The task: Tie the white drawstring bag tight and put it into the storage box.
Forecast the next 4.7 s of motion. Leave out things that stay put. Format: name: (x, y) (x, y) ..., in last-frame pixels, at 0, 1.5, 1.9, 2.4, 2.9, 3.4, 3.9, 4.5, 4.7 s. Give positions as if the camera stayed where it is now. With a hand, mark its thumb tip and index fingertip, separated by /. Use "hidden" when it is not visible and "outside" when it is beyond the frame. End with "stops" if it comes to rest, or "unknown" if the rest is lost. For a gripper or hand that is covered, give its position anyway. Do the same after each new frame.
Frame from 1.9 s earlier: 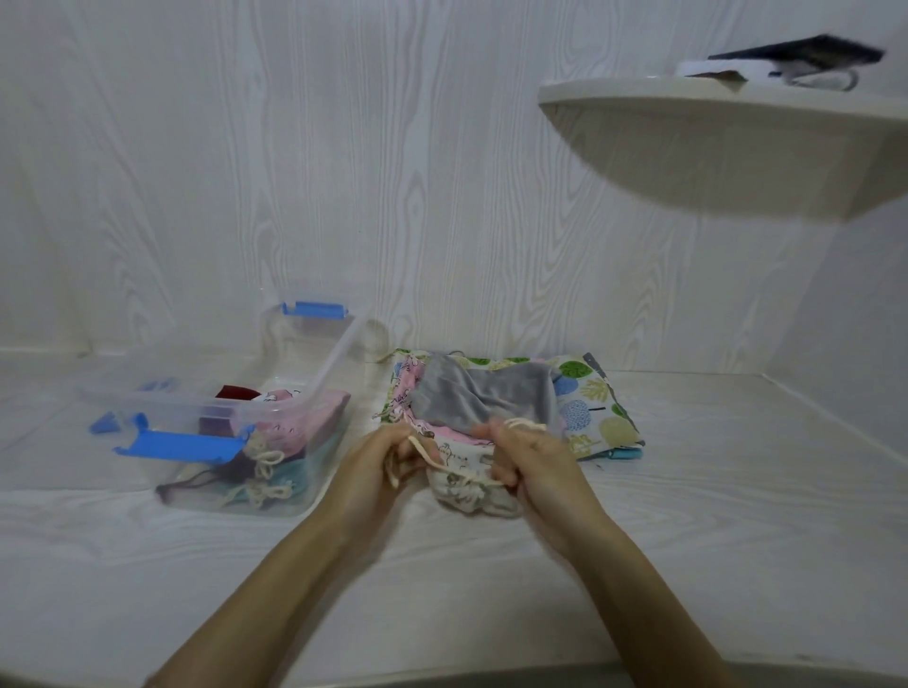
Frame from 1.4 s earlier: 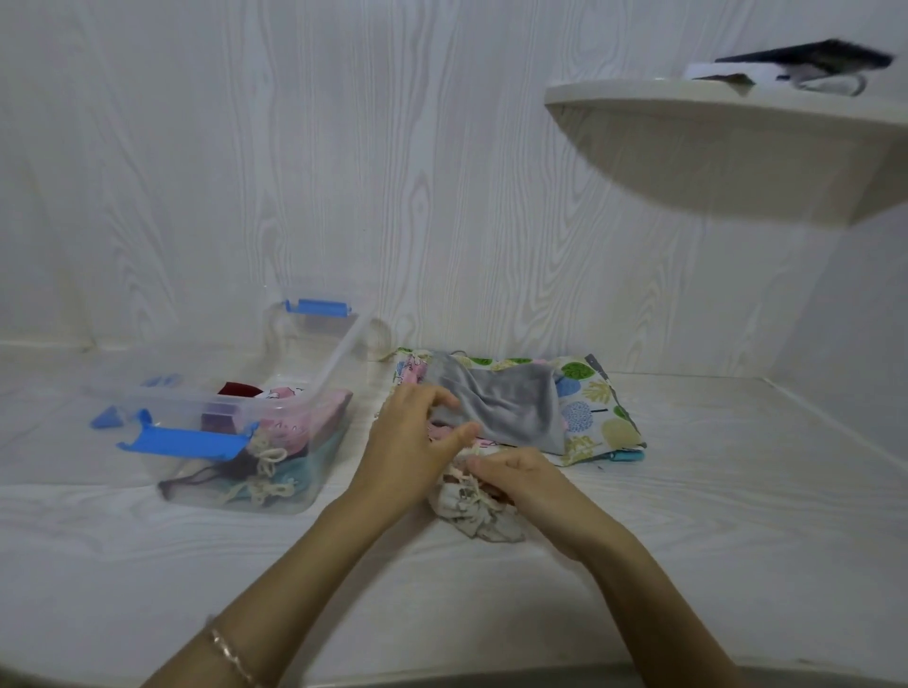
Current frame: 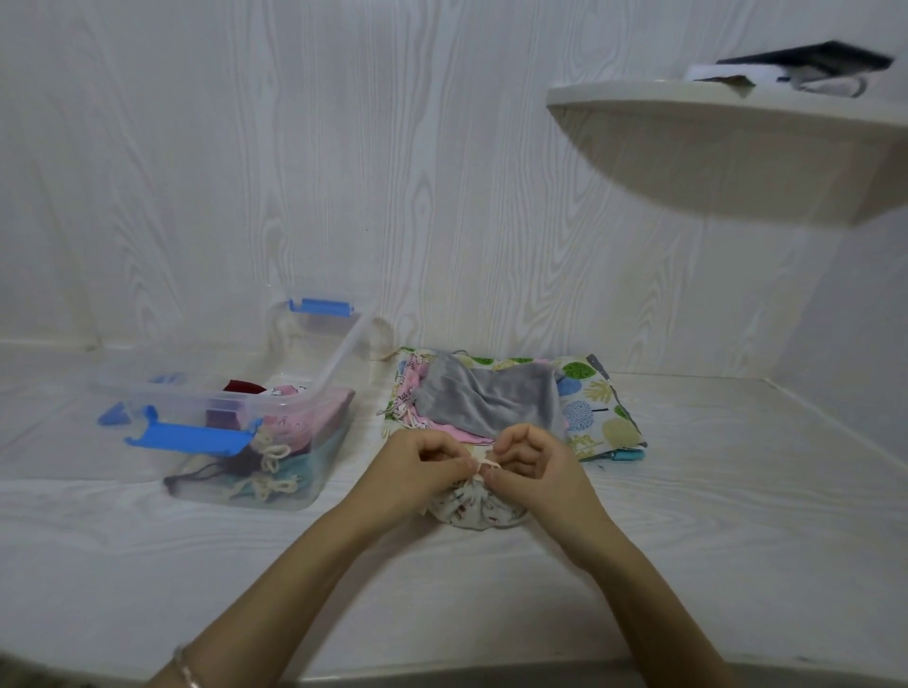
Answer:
left hand: (477, 463)/(476, 471) (469, 452)/(470, 461) (466, 454)/(464, 463) (469, 454)/(465, 464) (469, 447)/(466, 459) (429, 440)/(436, 449) (440, 433)/(448, 444) (458, 436)/(464, 436) (438, 436)/(447, 435)
right hand: (482, 475)/(492, 459) (480, 461)/(466, 449) (482, 459)/(492, 441) (470, 457)/(479, 452) (470, 454)/(465, 447) (488, 465)/(484, 464) (461, 435)/(481, 480) (459, 462)/(440, 456) (464, 450)/(453, 454)

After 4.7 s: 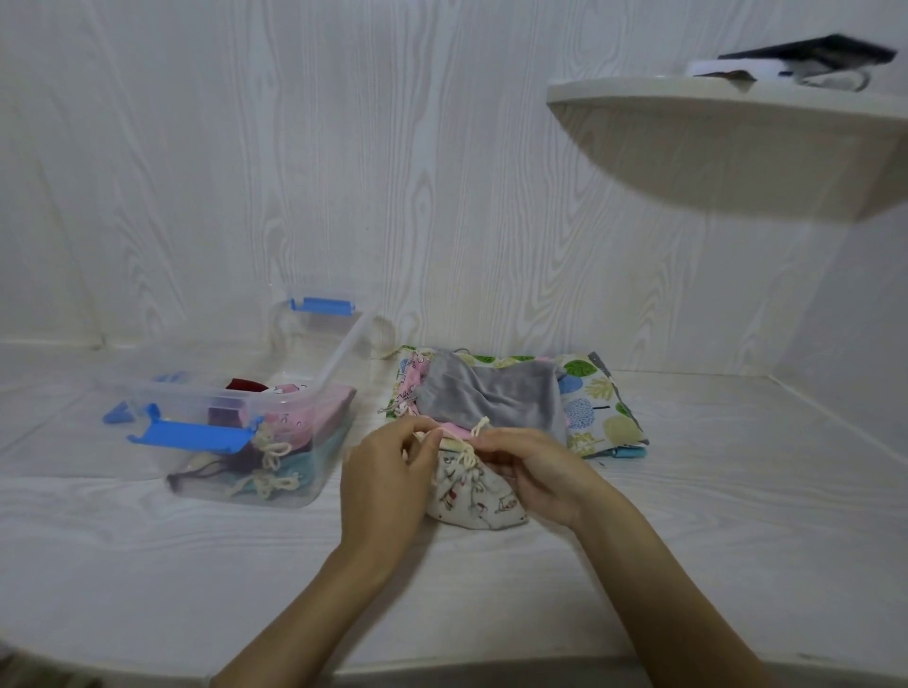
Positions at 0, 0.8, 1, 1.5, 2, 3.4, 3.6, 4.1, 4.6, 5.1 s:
white patterned drawstring bag: (472, 491) (464, 507) (460, 507) (455, 510) (454, 510) (463, 502) (465, 502) (463, 495) (460, 324) (273, 275)
left hand: (438, 434)/(447, 433) (463, 452)/(468, 420) (448, 455)/(434, 450) (453, 467)/(449, 472) (448, 466)/(442, 484) (464, 446)/(472, 464) (450, 454)/(455, 461) (441, 440)/(443, 448) (412, 273)/(491, 324) (243, 229)/(292, 250)
right hand: (464, 448)/(453, 452) (452, 474)/(446, 468) (451, 470)/(463, 450) (458, 459)/(447, 447) (454, 466)/(456, 480) (464, 443)/(466, 462) (476, 447)/(484, 464) (465, 483)/(459, 445) (454, 330)/(465, 304) (296, 268)/(299, 246)

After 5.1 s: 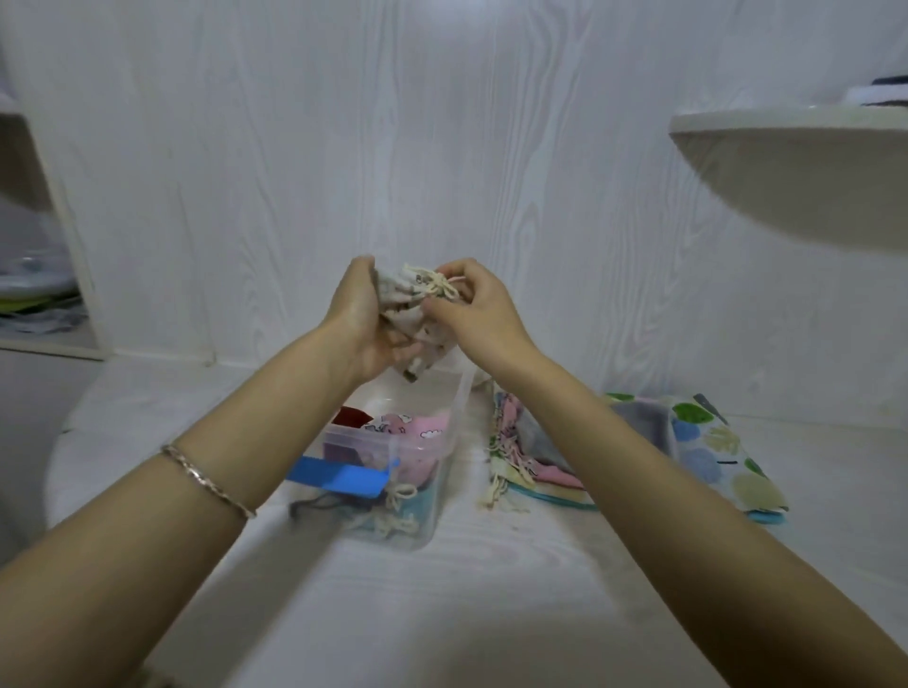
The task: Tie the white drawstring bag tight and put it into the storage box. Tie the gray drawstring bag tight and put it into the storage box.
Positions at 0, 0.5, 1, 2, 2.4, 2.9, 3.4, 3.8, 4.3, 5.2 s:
white patterned drawstring bag: (414, 315) (385, 416) (392, 417) (408, 426) stops
gray drawstring bag: (546, 437) (546, 437) (546, 437) (629, 452) (602, 429) (615, 416) (625, 480) (636, 490) (644, 523) (636, 538)
left hand: (379, 266)/(421, 286) (372, 385)/(380, 401) (373, 437)/(372, 434) (567, 408)/(565, 414) (516, 438)/(514, 423) (608, 385)/(609, 396) (534, 433)/(558, 447) (500, 401)/(529, 435) (583, 390)/(597, 436) (642, 423)/(617, 472)
right hand: (426, 305)/(431, 284) (374, 393)/(379, 404) (421, 404)/(418, 394) (590, 405)/(557, 406) (614, 476)/(587, 477) (604, 416)/(593, 389) (648, 427)/(631, 426) (720, 425)/(706, 419) (631, 447)/(663, 482) (612, 442)/(614, 464)

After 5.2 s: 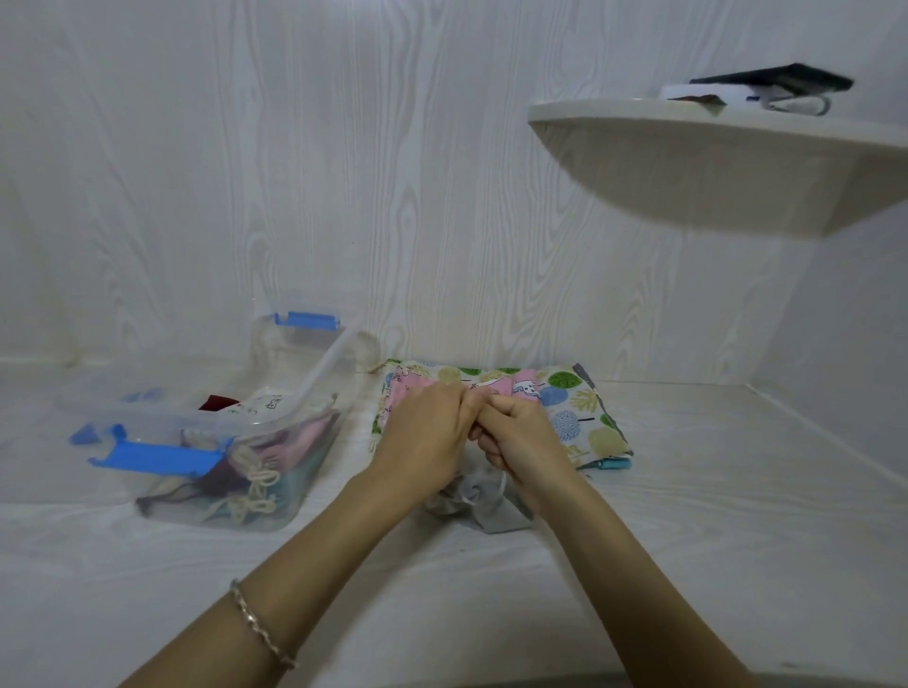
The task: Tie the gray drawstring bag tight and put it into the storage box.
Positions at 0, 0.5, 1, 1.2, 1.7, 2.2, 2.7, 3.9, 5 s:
left hand: (484, 385)/(470, 433) (459, 396)/(453, 428) (482, 392)/(480, 433) (462, 384)/(458, 422) (458, 396)/(446, 419) (492, 396)/(479, 386) (432, 418)/(437, 429) (469, 431)/(469, 445) (459, 459)/(452, 465)
right hand: (469, 406)/(465, 425) (478, 438)/(474, 409) (476, 399)/(464, 381) (532, 366)/(511, 381) (465, 429)/(473, 453) (486, 409)/(479, 444) (504, 408)/(510, 445) (471, 431)/(489, 415) (456, 462)/(451, 447)

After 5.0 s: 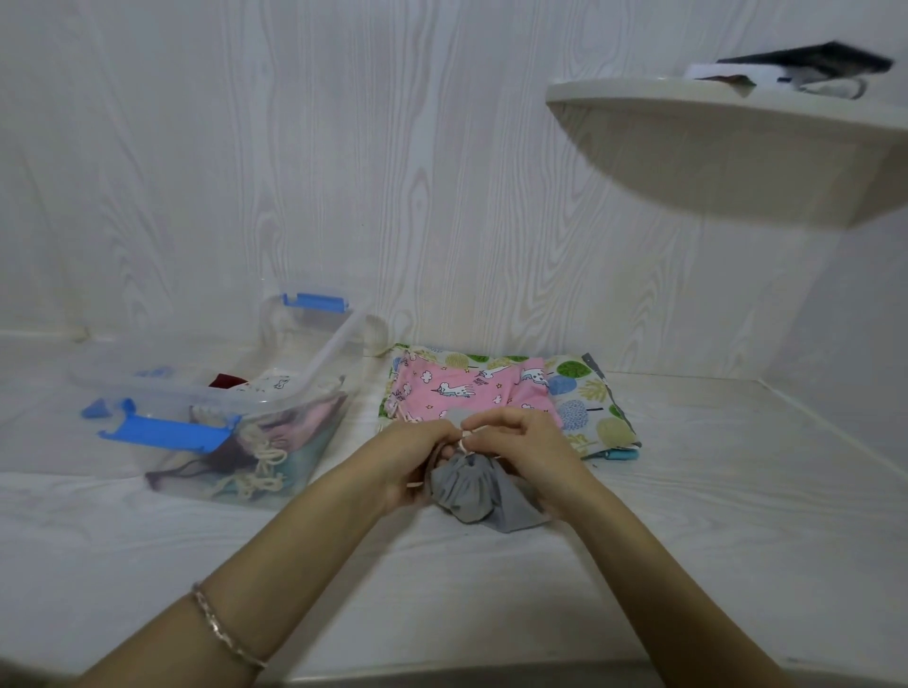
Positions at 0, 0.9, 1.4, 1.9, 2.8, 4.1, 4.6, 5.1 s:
gray drawstring bag: (484, 487) (496, 482) (486, 490) (489, 484) (494, 491) (499, 505) (497, 506) (492, 505)
left hand: (466, 444)/(459, 450) (481, 411)/(479, 431) (476, 418)/(467, 443) (456, 409)/(455, 425) (462, 424)/(466, 436) (493, 442)/(513, 420) (485, 455)/(489, 446) (476, 463)/(463, 460)
right hand: (463, 447)/(459, 432) (488, 433)/(472, 432) (482, 437)/(484, 435) (497, 444)/(496, 450) (462, 451)/(474, 468) (479, 485)/(476, 477) (474, 486)/(472, 494) (481, 475)/(474, 460)

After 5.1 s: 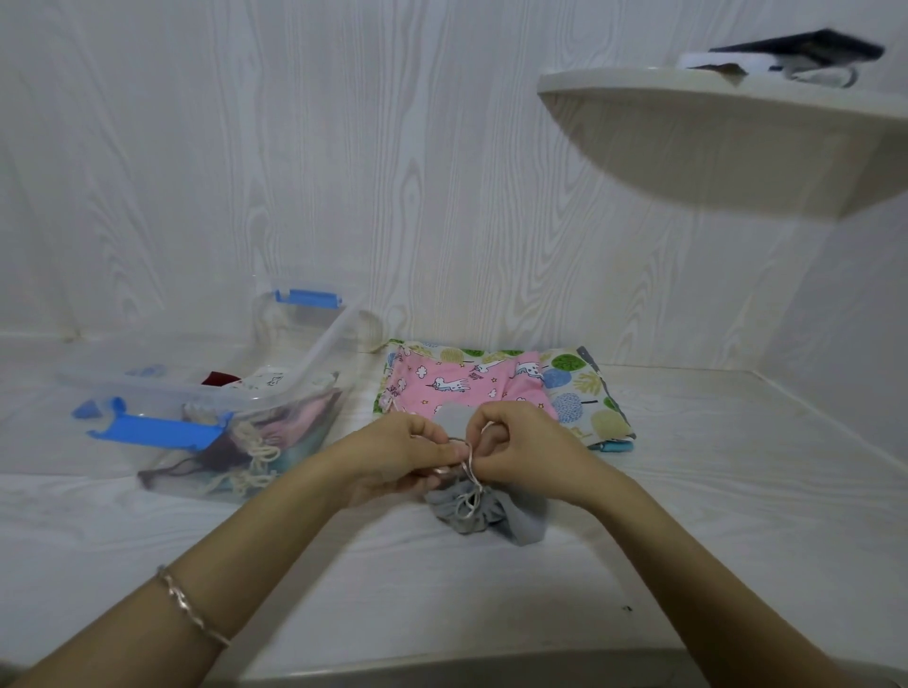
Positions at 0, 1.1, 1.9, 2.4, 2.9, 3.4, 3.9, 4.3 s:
gray drawstring bag: (487, 498) (483, 495) (489, 493) (490, 492) (491, 493) (485, 488) (485, 476) (483, 472)
left hand: (470, 457)/(457, 454) (466, 449)/(468, 449) (471, 463)/(474, 452) (485, 456)/(485, 443) (485, 454)/(477, 455) (476, 447)/(480, 458) (448, 439)/(455, 445) (414, 436)/(419, 436)
right hand: (475, 468)/(468, 454) (464, 446)/(447, 441) (477, 458)/(488, 475) (480, 448)/(489, 455) (484, 457)/(479, 460) (477, 451)/(471, 452) (503, 461)/(506, 472) (517, 495)/(519, 508)

